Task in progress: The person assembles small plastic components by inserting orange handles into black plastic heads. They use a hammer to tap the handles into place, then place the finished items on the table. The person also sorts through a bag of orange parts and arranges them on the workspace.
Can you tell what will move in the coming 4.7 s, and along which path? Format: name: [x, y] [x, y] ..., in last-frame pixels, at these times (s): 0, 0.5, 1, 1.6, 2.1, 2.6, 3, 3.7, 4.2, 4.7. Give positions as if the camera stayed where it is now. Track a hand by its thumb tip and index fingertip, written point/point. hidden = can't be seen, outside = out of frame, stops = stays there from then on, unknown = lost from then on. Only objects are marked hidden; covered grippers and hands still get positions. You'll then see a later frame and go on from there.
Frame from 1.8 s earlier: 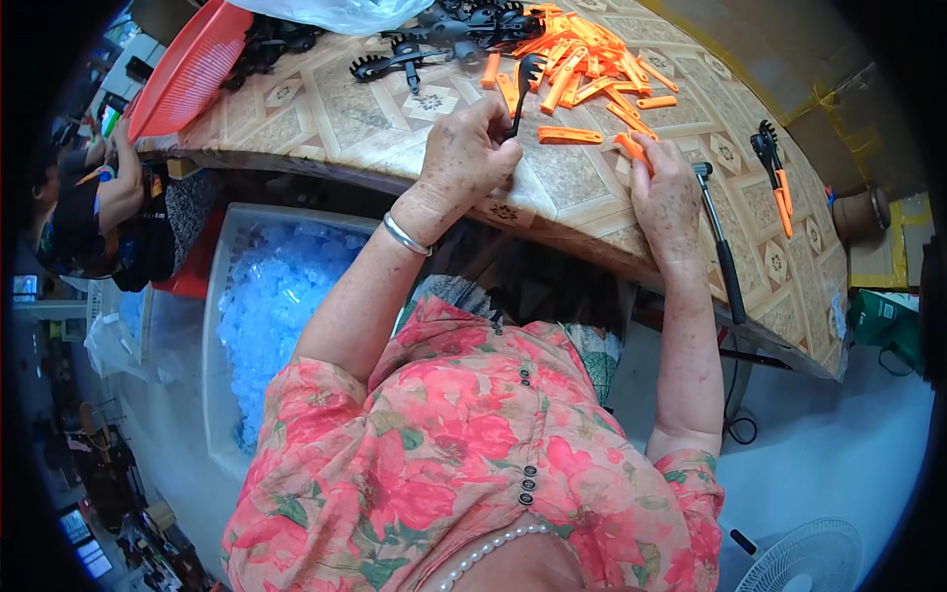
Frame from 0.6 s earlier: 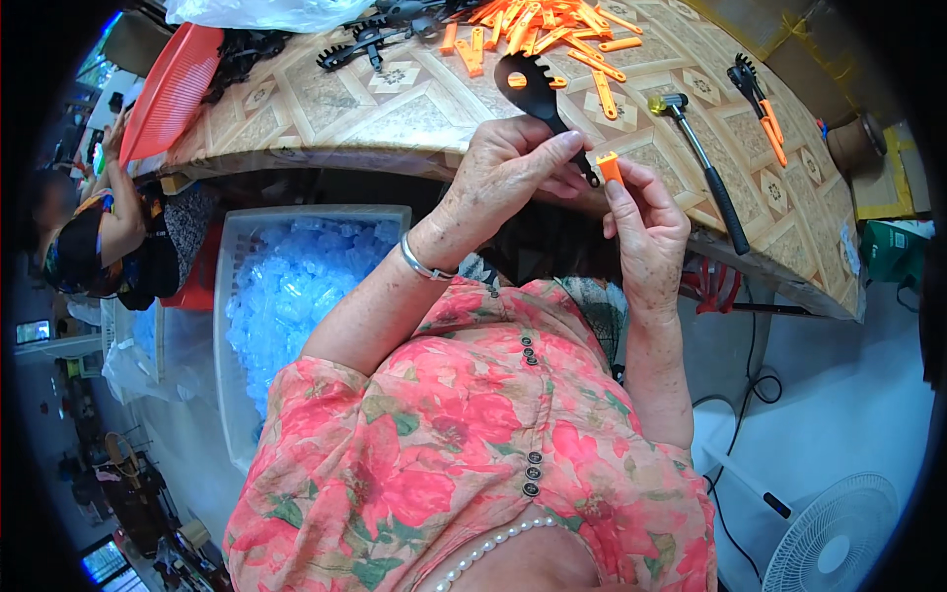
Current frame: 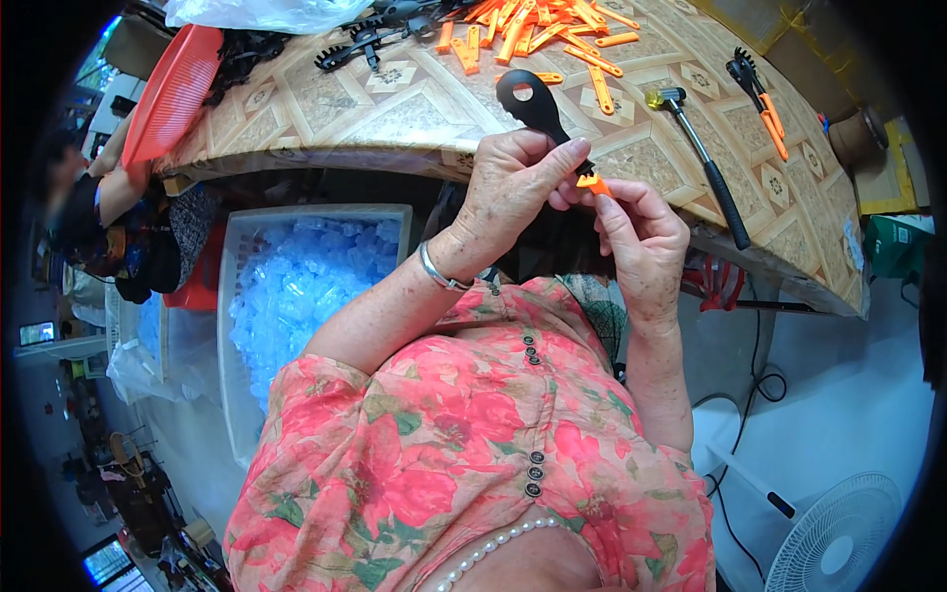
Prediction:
black pasta spoon head: [539, 112] [531, 121] [542, 126] [543, 129] [550, 134] [555, 150] [550, 127] [545, 223] [570, 238] [530, 179]
orange handle half: [595, 186] [605, 185] [628, 210] [623, 214] [625, 223] [629, 234] [630, 212] [626, 239] [613, 222] [571, 151]
left hand: [582, 149]/[581, 169] [579, 154]/[588, 159] [590, 164]/[599, 165] [589, 174]/[601, 167] [594, 181]/[607, 182] [604, 215]/[616, 205] [595, 187]/[603, 185] [546, 237]/[578, 184] [561, 235]/[590, 218] [531, 175]/[544, 167]
right hand: [597, 197]/[595, 180] [608, 198]/[607, 176] [610, 205]/[618, 181] [607, 206]/[613, 186] [603, 209]/[611, 197] [609, 220]/[613, 217] [607, 198]/[613, 191] [605, 236]/[607, 237] [595, 228]/[600, 219] [641, 156]/[657, 132]

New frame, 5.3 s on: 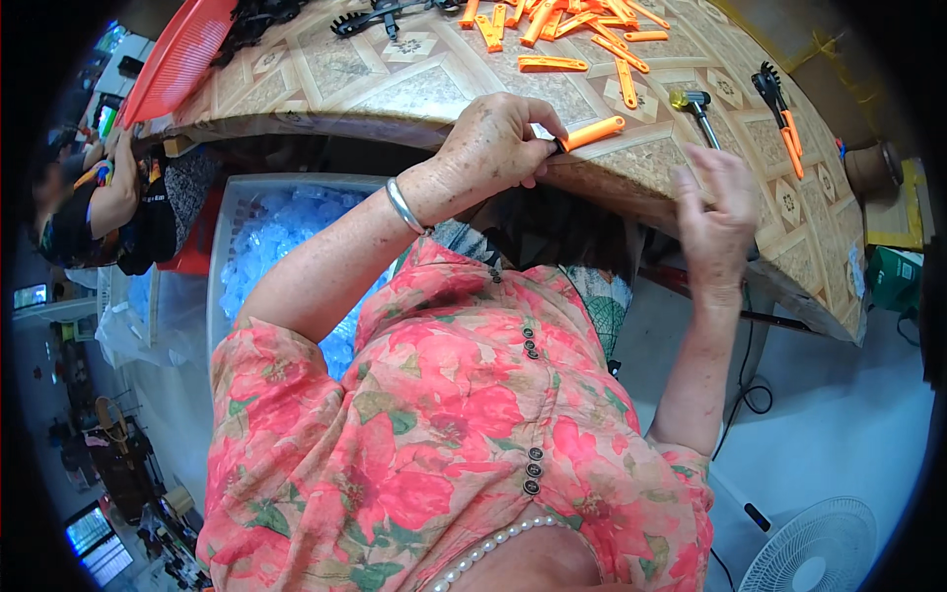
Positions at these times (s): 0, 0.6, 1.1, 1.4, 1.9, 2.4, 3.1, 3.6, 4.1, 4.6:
black pasta spoon head: [550, 148] [568, 157] [583, 167] [564, 150] [564, 140] [566, 140] [567, 139] [570, 144] [568, 138] [551, 147]
orange handle half: [592, 133] [582, 184] [624, 158] [605, 139] [599, 130] [614, 121] [602, 127] [586, 146] [620, 197] [605, 227]
small hammer with yellow tip: [716, 152] [716, 152] [716, 152] [725, 167] [667, 195] [643, 205] [719, 160] stops
left hand: [550, 145]/[557, 142] [560, 172]/[574, 172] [571, 160]/[589, 158] [551, 145]/[569, 141] [556, 136]/[566, 127] [559, 130]/[562, 110] [560, 135]/[554, 116] [567, 144]/[559, 135] [589, 184]/[604, 161] [591, 192]/[595, 185]
right hand: [682, 171]/[692, 148] [588, 182]/[594, 170] [636, 157]/[648, 132] [728, 187]/[742, 172] [686, 224]/[674, 199] [662, 235]/[652, 189] [695, 153]/[689, 114] [595, 147]/[584, 131] [616, 198]/[607, 182] [591, 216]/[602, 208]

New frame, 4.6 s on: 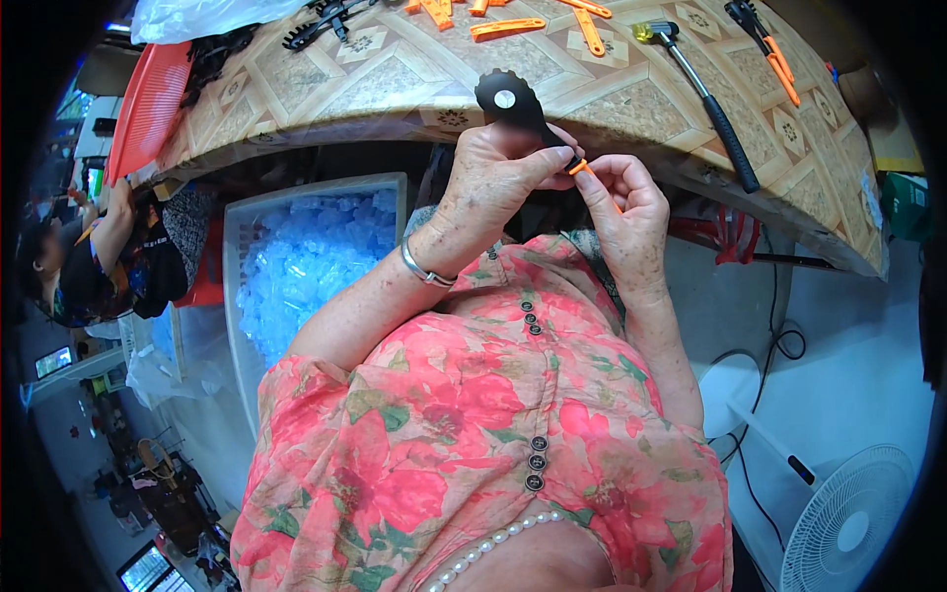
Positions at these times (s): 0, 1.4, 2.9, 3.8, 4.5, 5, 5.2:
black pasta spoon head: [518, 112] [507, 128] [454, 118] [446, 109] [471, 114] [484, 129] [486, 129]
orange handle half: [595, 185] [602, 209] [556, 162] [603, 85] [630, 71] [624, 57] [624, 57]
orange handle half: hidden hidden [549, 162] [559, 139] [586, 161] [576, 168] [573, 178]
left hand: [569, 151]/[573, 142] [572, 202]/[573, 172] [516, 144]/[518, 126] [511, 130]/[513, 107] [540, 147]/[546, 125] [551, 173]/[561, 146] [549, 182]/[557, 153]
right hand: [577, 176]/[588, 166] [577, 197]/[590, 197] [533, 163]/[552, 144] [645, 115]/[624, 83] [644, 90]/[644, 62] [577, 177]/[578, 184] [573, 190]/[580, 199]

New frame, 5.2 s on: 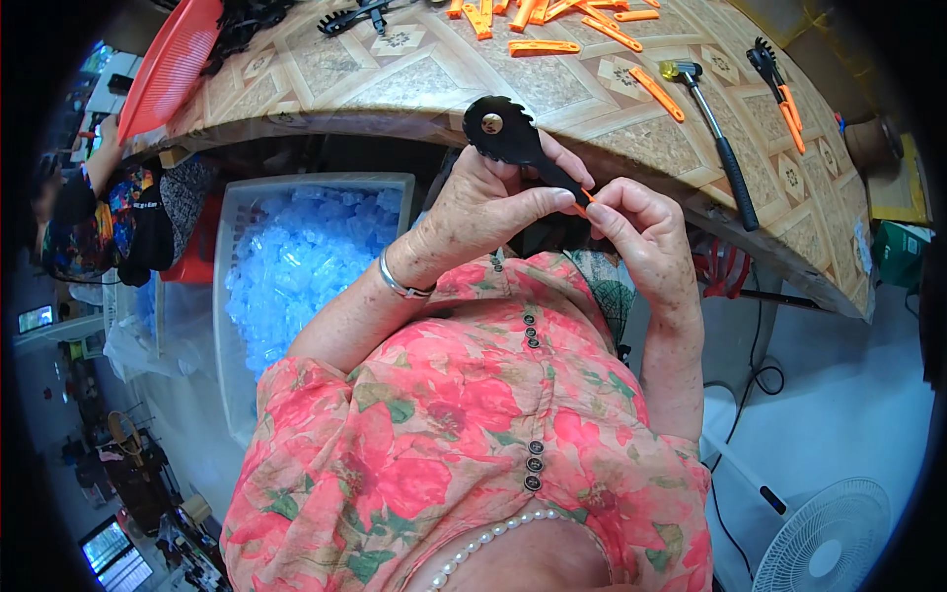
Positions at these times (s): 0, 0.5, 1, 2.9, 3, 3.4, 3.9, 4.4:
black pasta spoon head: [516, 142] [493, 119] [489, 116] [513, 153] [513, 152] [509, 150] [510, 159] [511, 172]
orange handle half: [657, 93] [654, 91] [590, 162] [605, 206] [605, 207] [605, 208] [613, 211] [602, 219]
orange handle half: [590, 200] [586, 187] [578, 170] hidden hidden hidden [593, 191] hidden
left hand: [570, 201]/[581, 174] [549, 165]/[558, 144] [552, 157]/[560, 137] [574, 204]/[582, 178] [574, 204]/[582, 178] [574, 205]/[580, 176] [578, 211]/[583, 180] [578, 224]/[591, 199]
right hand: [588, 211]/[593, 220] [653, 90]/[663, 82] [611, 178]/[602, 151] [585, 205]/[593, 191] [585, 205]/[594, 191] [583, 205]/[595, 189] [589, 211]/[601, 198] [586, 223]/[591, 207]

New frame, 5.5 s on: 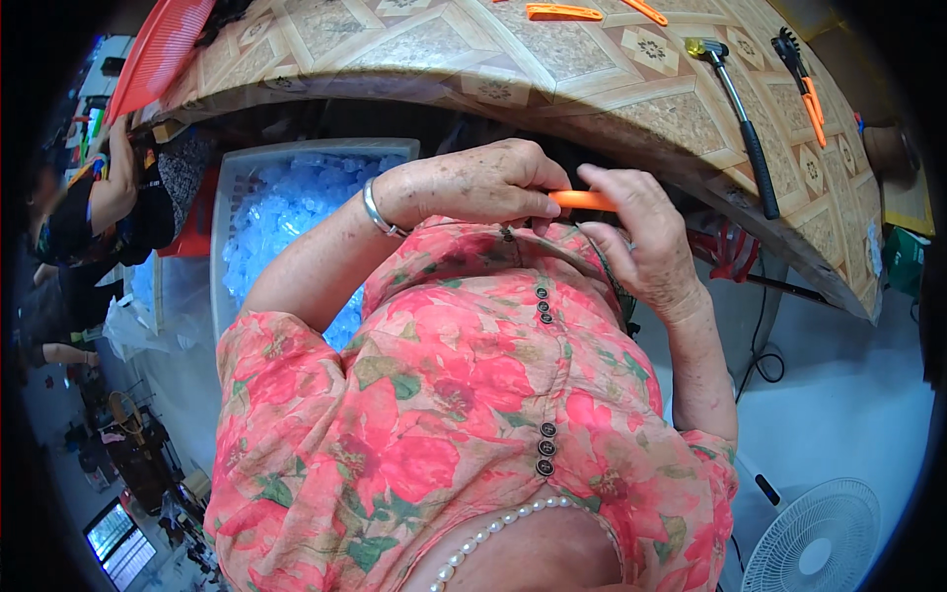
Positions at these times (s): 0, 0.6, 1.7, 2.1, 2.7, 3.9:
black pasta spoon head: hidden hidden [565, 142] [532, 164] [529, 150] [539, 140]
orange handle half: [584, 200] [618, 146] [624, 121] [598, 83] [591, 75] [587, 72]
small hammer with yellow tip: [743, 120] [743, 120] [743, 120] [743, 118] [670, 168] [668, 132]
left hand: [558, 217]/[555, 219] [592, 164]/[586, 164] [602, 142]/[597, 147] [583, 114]/[585, 130] [567, 104]/[572, 123] [567, 99]/[575, 119]
right hand: [592, 225]/[588, 184] [629, 144]/[629, 141] [651, 99]/[640, 87] [738, 126]/[760, 105] [693, 193]/[678, 153] [684, 177]/[664, 121]

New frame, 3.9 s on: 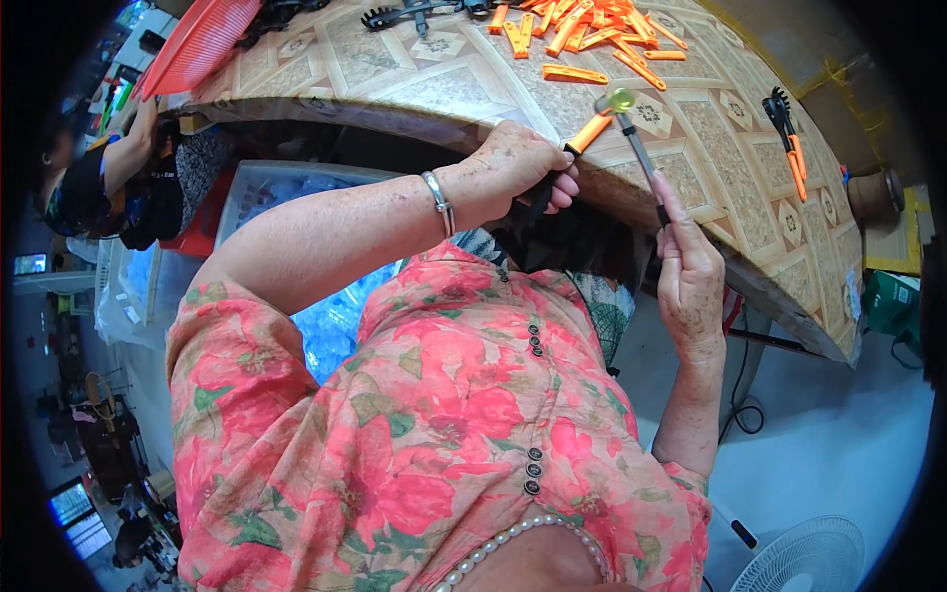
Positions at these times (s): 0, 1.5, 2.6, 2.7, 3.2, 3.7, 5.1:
black pasta spoon head: [540, 191] [538, 231] [765, 105] stops
orange handle half: [590, 132] [635, 221] [791, 163] stops
small hammer with yellow tip: [656, 189] [722, 171] stops
orange handle half: [574, 74] [574, 74] [585, 104] [587, 106] [619, 109] [653, 102] [606, 187]
black pasta spoon head: hidden hidden hidden hidden outside [577, 82] [539, 103]
left hand: [570, 155]/[575, 174] [617, 190]/[604, 229] [488, 15]/outside [475, 18]/outside [472, 16]/[480, 8] [531, 60]/[552, 54] [562, 127]/[581, 126]
right hand: [667, 230]/[653, 180] [651, 215]/[651, 195] [610, 143]/[613, 108] [608, 143]/[614, 113] [630, 130]/[641, 130] [661, 122]/[657, 93] [602, 196]/[601, 175]

